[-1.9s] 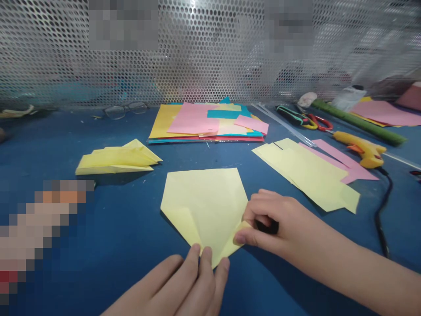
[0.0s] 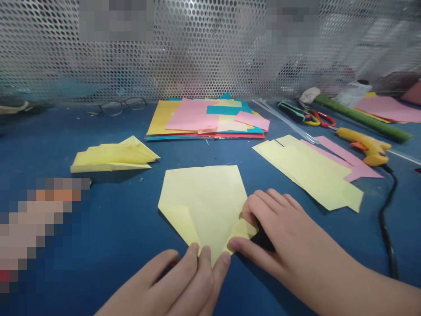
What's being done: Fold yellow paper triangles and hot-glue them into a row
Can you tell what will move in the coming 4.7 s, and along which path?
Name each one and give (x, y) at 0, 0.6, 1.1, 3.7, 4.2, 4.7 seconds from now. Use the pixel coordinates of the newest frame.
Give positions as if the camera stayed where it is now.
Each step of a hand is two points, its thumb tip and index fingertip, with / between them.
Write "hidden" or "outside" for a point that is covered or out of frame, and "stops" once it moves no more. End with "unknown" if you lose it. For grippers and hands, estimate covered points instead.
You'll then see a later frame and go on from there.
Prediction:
pale yellow paper sheet with folded corners: (204, 209) (204, 208) (204, 209) (212, 212) (212, 213) (215, 215)
right hand: (231, 237)/(250, 234) (258, 219)/(239, 232) (237, 243)/(228, 227) (224, 253)/(236, 231) (229, 214)/(238, 203) (240, 192)/(237, 174)

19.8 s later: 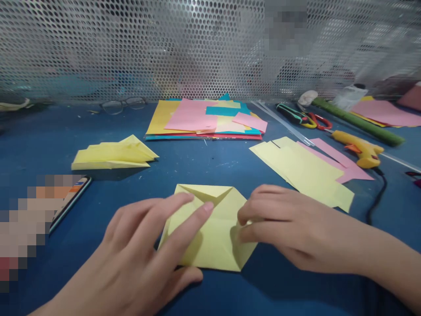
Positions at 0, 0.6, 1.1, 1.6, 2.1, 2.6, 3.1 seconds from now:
left hand: (190, 249)/(207, 208) (184, 249)/(181, 257) (170, 250)/(200, 249) (163, 256)/(200, 249) (170, 253)/(194, 254) (170, 255)/(194, 254) (194, 249)/(204, 247)
right hand: (263, 223)/(240, 243) (221, 281)/(239, 262) (218, 270)/(237, 263) (221, 258)/(237, 264) (220, 258)/(236, 265) (221, 256)/(231, 256) (222, 258)/(218, 250)

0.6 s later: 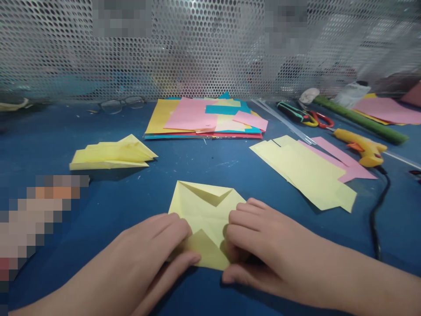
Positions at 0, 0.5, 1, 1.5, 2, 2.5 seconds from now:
left hand: (183, 251)/(180, 259) (169, 252)/(199, 250) (161, 258)/(199, 251) (169, 255)/(193, 255) (168, 256)/(194, 255) (193, 250)/(203, 249)
right hand: (220, 284)/(238, 264) (217, 272)/(237, 265) (221, 260)/(236, 266) (219, 259)/(236, 267) (220, 257)/(230, 257) (222, 260)/(218, 252)

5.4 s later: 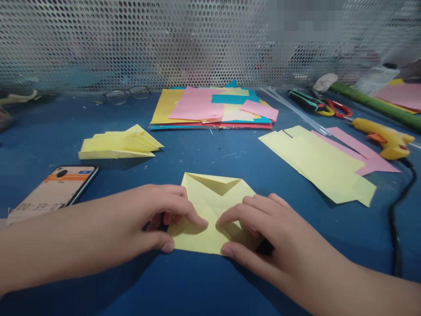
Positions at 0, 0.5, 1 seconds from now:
right hand: (224, 244)/(223, 236) (226, 248)/(221, 234) (260, 262)/(237, 244)

